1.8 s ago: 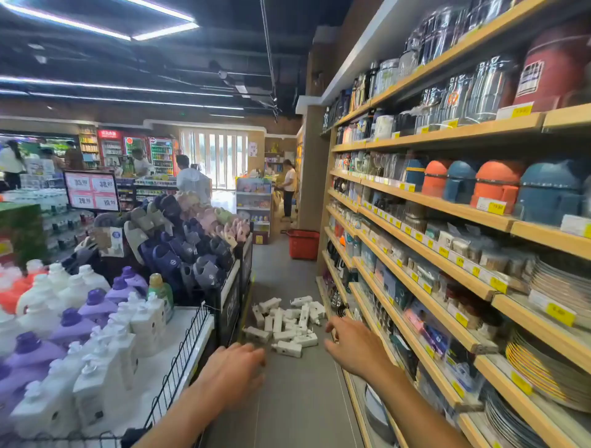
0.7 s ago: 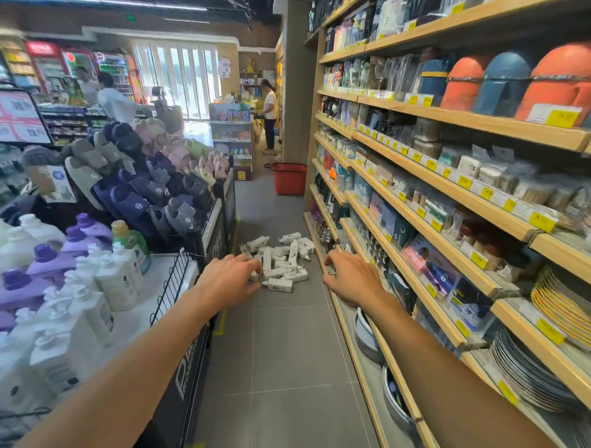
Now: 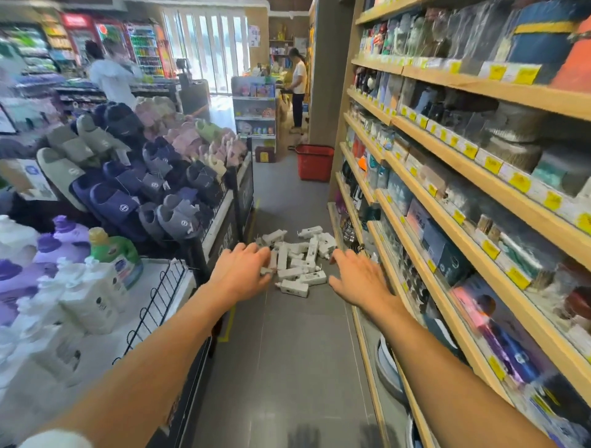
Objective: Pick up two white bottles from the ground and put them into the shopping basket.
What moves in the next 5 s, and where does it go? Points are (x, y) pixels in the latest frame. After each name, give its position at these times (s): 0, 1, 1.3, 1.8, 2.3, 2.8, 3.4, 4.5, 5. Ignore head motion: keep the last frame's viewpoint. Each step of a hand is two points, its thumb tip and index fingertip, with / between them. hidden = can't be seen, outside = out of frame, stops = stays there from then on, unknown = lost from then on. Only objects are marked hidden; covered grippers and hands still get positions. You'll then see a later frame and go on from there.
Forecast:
left hand: (273, 270)/(265, 261) (293, 200)/(289, 197) (293, 193)/(290, 189) (285, 188)/(281, 186) (289, 179)/(286, 177) (285, 173)/(282, 173) (270, 165)/(268, 164) (267, 259)/(263, 260) (262, 267)/(250, 275)
right hand: (330, 274)/(333, 260) (333, 203)/(335, 199) (326, 195)/(326, 192) (307, 192)/(309, 190) (311, 183)/(311, 181) (306, 180)/(305, 179) (286, 173)/(289, 174) (287, 270)/(288, 268) (289, 290)/(290, 282)

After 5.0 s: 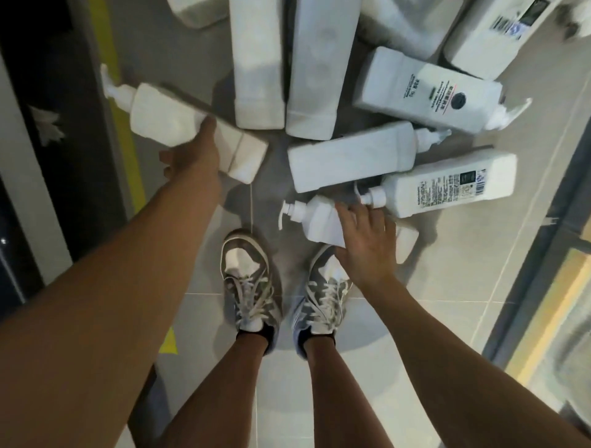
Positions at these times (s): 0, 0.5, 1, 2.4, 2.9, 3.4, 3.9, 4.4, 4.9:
white pump bottle: (196, 132) (194, 140) (185, 181) hidden hidden hidden hidden hidden hidden
white pump bottle: (356, 229) (356, 226) (352, 243) hidden hidden hidden hidden hidden hidden
left hand: (213, 115)/(170, 153) (217, 129)/(175, 153) (208, 198)/(125, 166) unknown
right hand: (341, 254)/(348, 207) (346, 253)/(347, 206) (350, 289)/(375, 217) unknown

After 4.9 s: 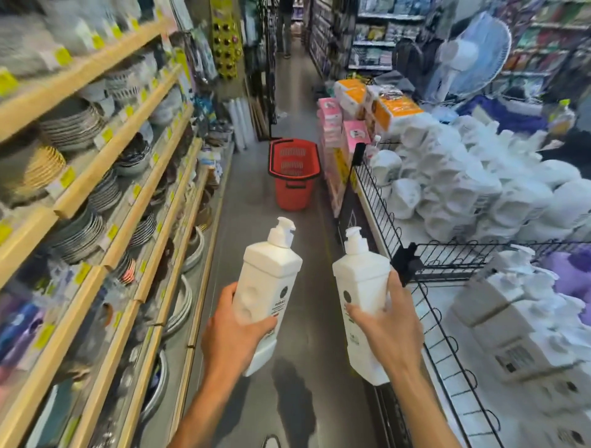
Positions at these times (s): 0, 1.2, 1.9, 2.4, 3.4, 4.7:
white pump bottle: (266, 300) (244, 174) (232, 135) (240, 111) (233, 85) (257, 65)
white pump bottle: (364, 309) (309, 176) (285, 140) (283, 116) (271, 93) (279, 82)
left hand: (275, 319)/(246, 288) (254, 176)/(234, 162) (240, 135)/(224, 127) (247, 108)/(231, 99) (237, 82)/(227, 78) (257, 68)/(255, 63)
right hand: (348, 305)/(382, 268) (297, 167)/(317, 151) (275, 132)/(292, 117) (275, 108)/(289, 95) (264, 85)/(279, 77) (275, 75)/(291, 70)

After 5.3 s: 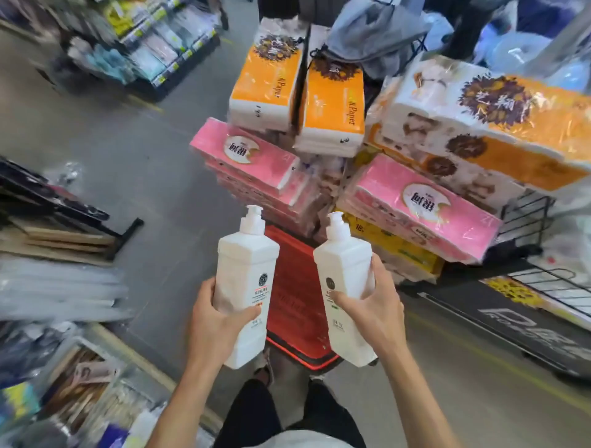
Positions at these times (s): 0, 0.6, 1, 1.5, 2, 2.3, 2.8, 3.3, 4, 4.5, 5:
white pump bottle: (245, 294) (275, 275) (287, 277) (285, 291) (290, 290) (294, 283) (294, 289) (293, 302) hidden hidden hidden
white pump bottle: (346, 294) (326, 304) (317, 302) (312, 316) (312, 319) (312, 316) (312, 316) (312, 316) hidden hidden hidden
left hand: (261, 313)/(231, 282) (280, 286)/(267, 263) (287, 289)/(280, 274) (284, 299)/(283, 283) (289, 297)/(291, 282) (293, 290)/(296, 286) (318, 281)/(322, 271) (365, 273)/(373, 258) outside outside outside
right hand: (334, 293)/(362, 253) (314, 295)/(339, 282) (307, 296)/(325, 286) (306, 308)/(322, 305) (306, 308)/(323, 309) (313, 315)/(322, 315) (337, 301)/(342, 297) (390, 294)/(401, 289) outside outside unknown

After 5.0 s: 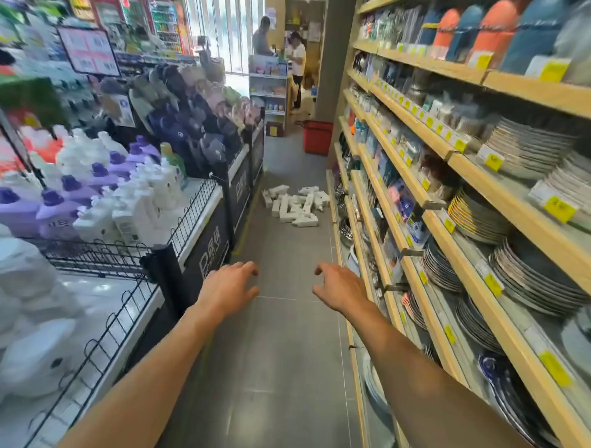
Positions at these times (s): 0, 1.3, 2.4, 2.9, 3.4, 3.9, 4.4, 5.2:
left hand: (258, 284)/(256, 270) (263, 176)/(261, 171) (273, 143)/(272, 141) (278, 133)/(278, 131) (283, 130)/(283, 128) (292, 122)/(292, 120) (293, 122)/(293, 120) (299, 124)/(300, 124)
right hand: (315, 283)/(317, 269) (295, 182)/(298, 178) (298, 147)/(304, 144) (298, 135)/(304, 133) (304, 130)/(307, 128) (312, 126)/(315, 125) stops

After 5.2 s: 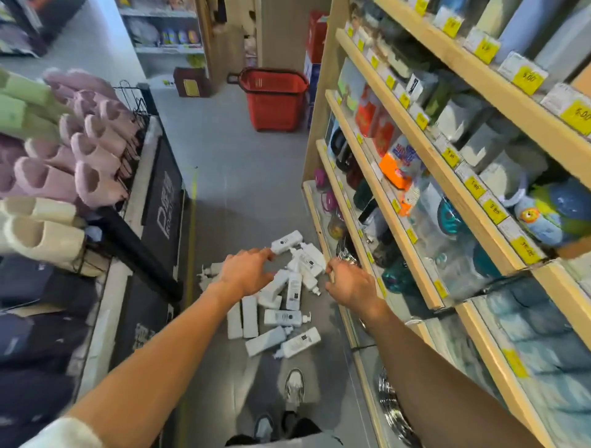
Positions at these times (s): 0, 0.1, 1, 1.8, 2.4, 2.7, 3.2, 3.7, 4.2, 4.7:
white pump bottle: (266, 341) (266, 341) (266, 341) (267, 338) (270, 297) (260, 282) (219, 263) (159, 229) (127, 368) outside
white pump bottle: (299, 343) (299, 343) (299, 343) (301, 343) (310, 320) (324, 293) (305, 242) (237, 208) (168, 273) outside
left hand: (273, 273)/(271, 258) (272, 266)/(269, 254) (267, 327)/(263, 318) (275, 342)/(271, 328) (277, 302)/(263, 286) (271, 289)/(251, 272) (236, 261)/(205, 245) (182, 220)/(123, 215) (151, 337)/(75, 389) outside
right hand: (325, 281)/(329, 271) (325, 273)/(325, 267) (303, 335)/(304, 332) (303, 355)/(295, 343) (303, 326)/(317, 309) (310, 293)/(338, 279) (286, 250)/(315, 224) (226, 218)/(235, 181) (163, 290)/(146, 250) outside

